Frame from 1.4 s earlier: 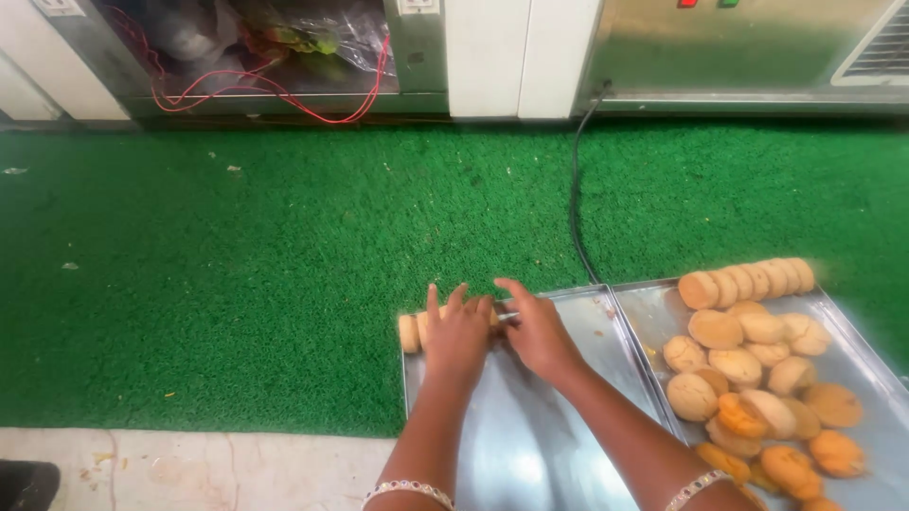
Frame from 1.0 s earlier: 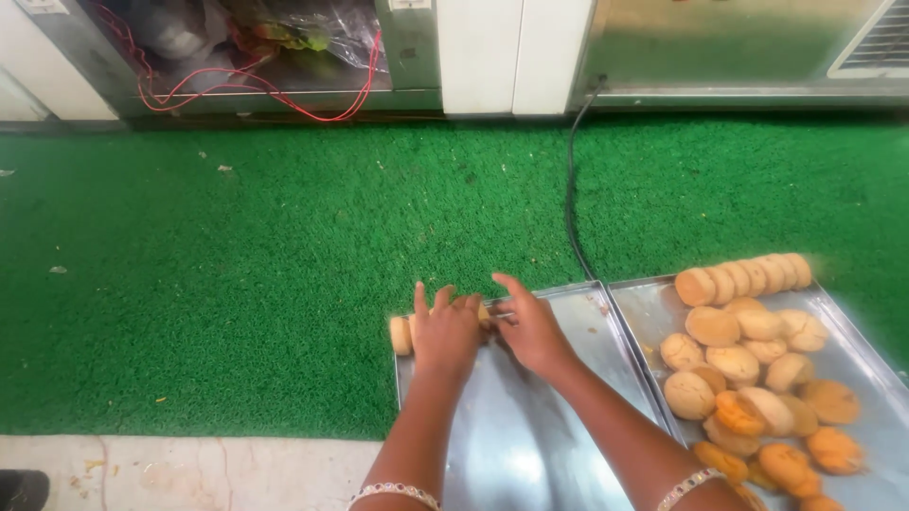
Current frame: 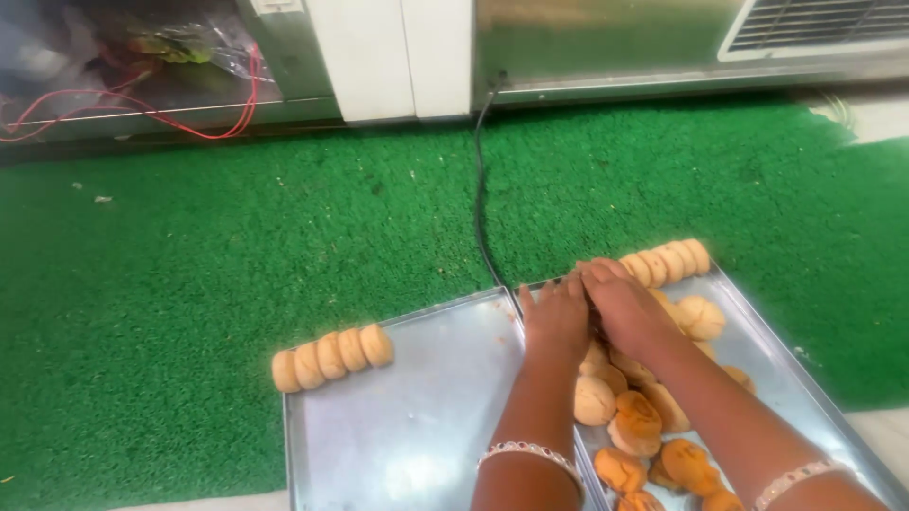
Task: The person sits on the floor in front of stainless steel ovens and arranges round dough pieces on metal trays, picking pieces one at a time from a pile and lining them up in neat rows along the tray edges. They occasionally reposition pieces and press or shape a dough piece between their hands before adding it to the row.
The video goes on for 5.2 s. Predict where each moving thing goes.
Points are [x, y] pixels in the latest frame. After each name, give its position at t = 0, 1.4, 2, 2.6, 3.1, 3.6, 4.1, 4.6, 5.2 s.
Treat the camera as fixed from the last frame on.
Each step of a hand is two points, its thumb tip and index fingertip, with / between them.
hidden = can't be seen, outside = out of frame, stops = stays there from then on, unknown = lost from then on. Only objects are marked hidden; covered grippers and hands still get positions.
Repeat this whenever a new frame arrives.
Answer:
round pale dough piece: [596, 277] [447, 327] [387, 342] [388, 342] [391, 345] [393, 341] [400, 338] [402, 344] [390, 345]
left hand: [574, 321]/[572, 268] [429, 324]/[435, 297] [372, 348]/[382, 316] [379, 343]/[384, 328] [380, 344]/[385, 336] [389, 340]/[399, 330] [393, 335]/[401, 327] [397, 346]/[396, 328] [474, 366]/[439, 261]
right hand: [606, 306]/[579, 271] [448, 349]/[453, 311] [407, 352]/[382, 318] [421, 353]/[384, 325] [396, 340]/[387, 318] [397, 347]/[387, 336] [404, 348]/[399, 342] [389, 335]/[395, 317] [514, 322]/[521, 277]

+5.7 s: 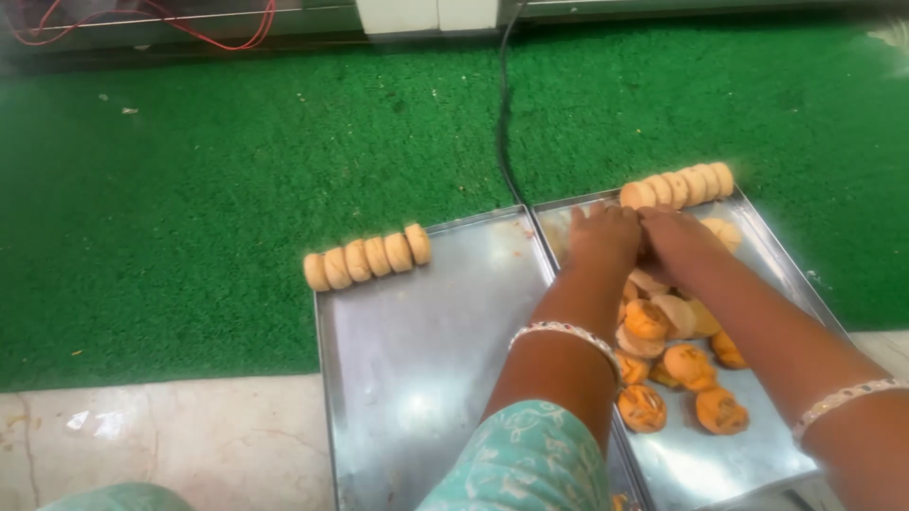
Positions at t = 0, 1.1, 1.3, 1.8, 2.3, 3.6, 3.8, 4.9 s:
round pale dough piece: [636, 197] [499, 219] [468, 230] [429, 246] [430, 245] hidden hidden [435, 240]
left hand: [633, 238]/[629, 215] [491, 225]/[478, 219] [441, 213]/[441, 215] [409, 277]/[397, 220] [412, 255]/[420, 218] [442, 251]/[435, 204] [439, 258]/[431, 192] [647, 245]/[635, 191]
right hand: [633, 254]/[637, 230] [486, 242]/[495, 201] [459, 236]/[465, 209] [437, 249]/[452, 228] [445, 246]/[440, 234] [444, 247]/[445, 209] [445, 249]/[448, 216] [654, 215]/[640, 186]

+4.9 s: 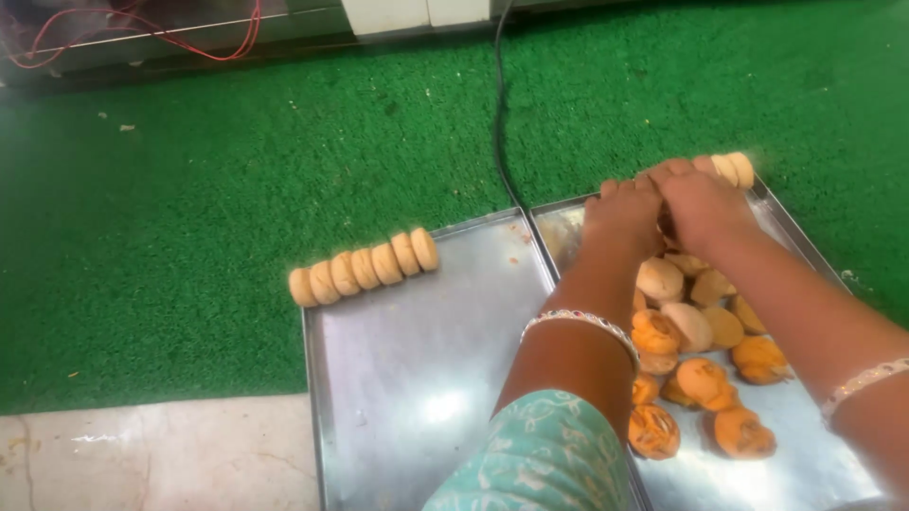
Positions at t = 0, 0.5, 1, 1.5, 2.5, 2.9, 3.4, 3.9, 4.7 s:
round pale dough piece: hidden hidden [615, 198] [480, 264] [447, 245] [441, 238] [449, 239] [447, 239] [453, 260]
left hand: [659, 247]/[645, 187] [654, 237]/[639, 188] [602, 234]/[603, 190] [433, 269]/[438, 230] [409, 258]/[417, 222] [423, 265]/[413, 220] [443, 252]/[439, 226] [454, 258]/[448, 214] [551, 250]/[536, 194]
right hand: [667, 213]/[651, 182] [669, 205]/[652, 179] [609, 229]/[609, 176] [492, 288]/[472, 241] [457, 254]/[451, 216] [458, 249]/[446, 210] [474, 254]/[453, 213] [468, 254]/[452, 196] [581, 227]/[569, 182]

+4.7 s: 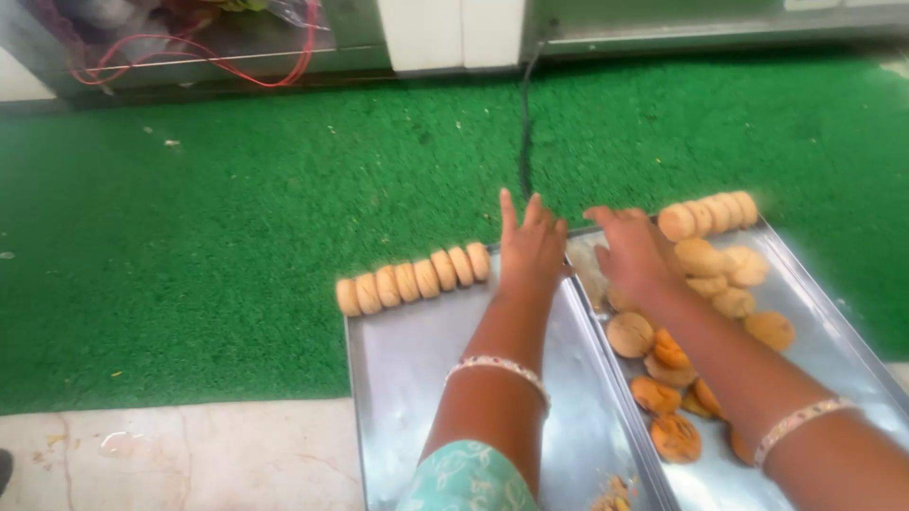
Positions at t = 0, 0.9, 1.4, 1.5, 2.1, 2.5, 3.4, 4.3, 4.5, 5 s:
round pale dough piece: [677, 221] hidden hidden hidden [655, 232] [585, 233] [500, 264] [485, 259] stops
left hand: [570, 273]/[557, 221] [672, 259]/[664, 216] [663, 261]/[660, 218] [664, 263]/[662, 225] [638, 263]/[642, 208] [570, 253]/[575, 213] [482, 267]/[481, 259] [506, 282]/[478, 243] [479, 297]/[479, 241] [477, 282]/[474, 248]
right hand: [600, 253]/[589, 212] [684, 223]/[670, 205] [672, 227]/[664, 198] [680, 234]/[665, 193] [668, 229]/[651, 183] [576, 262]/[581, 206] [494, 290]/[481, 246] [497, 275]/[486, 236] [502, 275]/[484, 239] [518, 270]/[485, 237]

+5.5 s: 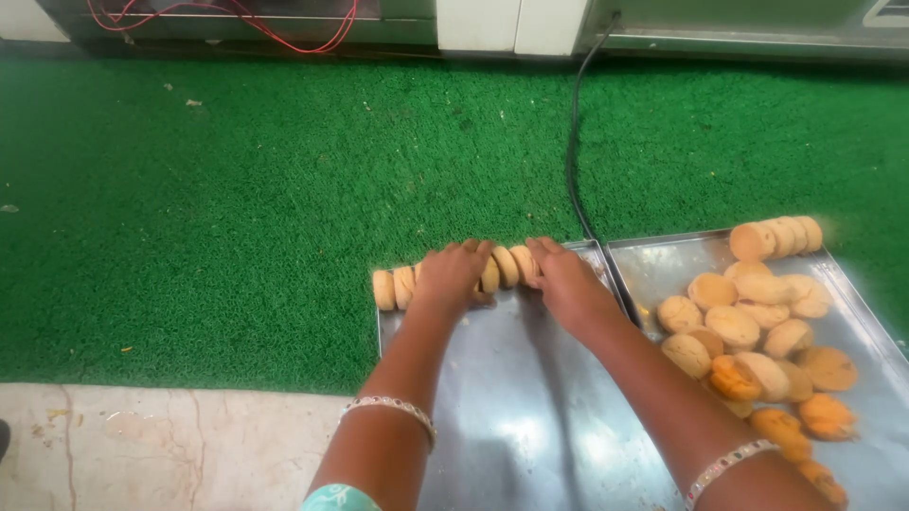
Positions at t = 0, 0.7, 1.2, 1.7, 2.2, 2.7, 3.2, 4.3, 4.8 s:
round pale dough piece: hidden [449, 284] hidden hidden hidden [454, 283] [452, 281] hidden [469, 285]
round pale dough piece: [489, 274] [468, 280] [476, 278] [483, 275] [491, 273] [475, 278] stops
round pale dough piece: [524, 264] [506, 269] [521, 267] [510, 269] [510, 273] [510, 273] [510, 273] [531, 269] hidden
left hand: [492, 309]/[486, 247] [462, 314]/[454, 261] [519, 308]/[512, 236] [511, 290]/[507, 250] [510, 302]/[494, 223] [465, 316]/[457, 249] [461, 315]/[454, 255] [532, 283]/[528, 229] [535, 267]/[548, 233]
right hand: [540, 279]/[531, 240] [533, 281]/[528, 242] [544, 281]/[532, 242] [529, 275]/[512, 235] [535, 306]/[530, 231] [540, 288]/[546, 246] [541, 304]/[538, 235] [565, 301]/[562, 228] [567, 284]/[551, 245]

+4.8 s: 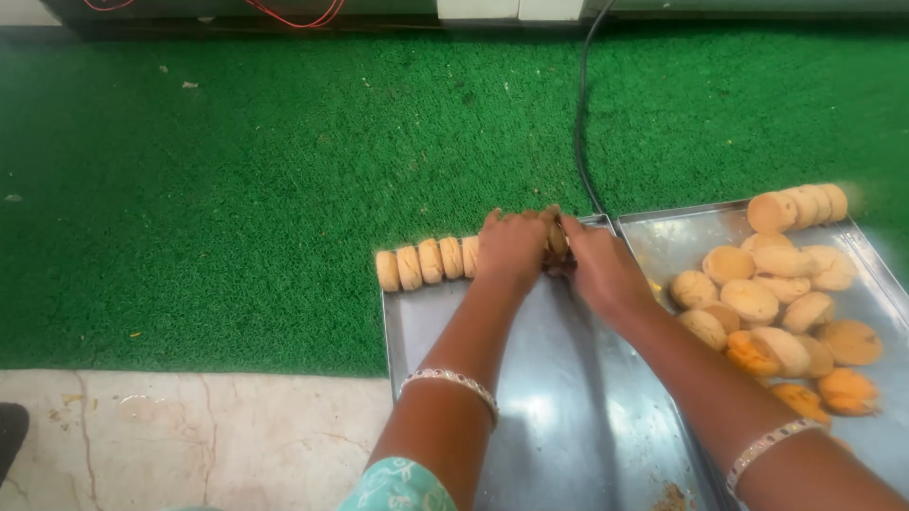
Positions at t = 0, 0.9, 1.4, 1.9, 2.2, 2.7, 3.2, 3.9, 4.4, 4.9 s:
round pale dough piece: [771, 213] [771, 213] [773, 213] [775, 213] [763, 218] [721, 183] [609, 264] [579, 250] [576, 239] [578, 236]
left hand: [540, 242]/[553, 207] [560, 274]/[556, 204] [662, 232]/[688, 186] [756, 254]/[753, 219] [723, 260]/[728, 216] [633, 241]/[645, 213] [549, 249]/[555, 214] [545, 261]/[537, 230] [548, 259]/[540, 226] [570, 270]/[554, 210]
right hand: [574, 258]/[556, 218] [591, 256]/[571, 205] [760, 214]/[743, 183] [788, 232]/[766, 195] [767, 241]/[756, 215] [708, 189]/[732, 173] [601, 259]/[612, 256] [593, 267]/[577, 215] [582, 249]/[565, 215] [591, 251]/[566, 207]

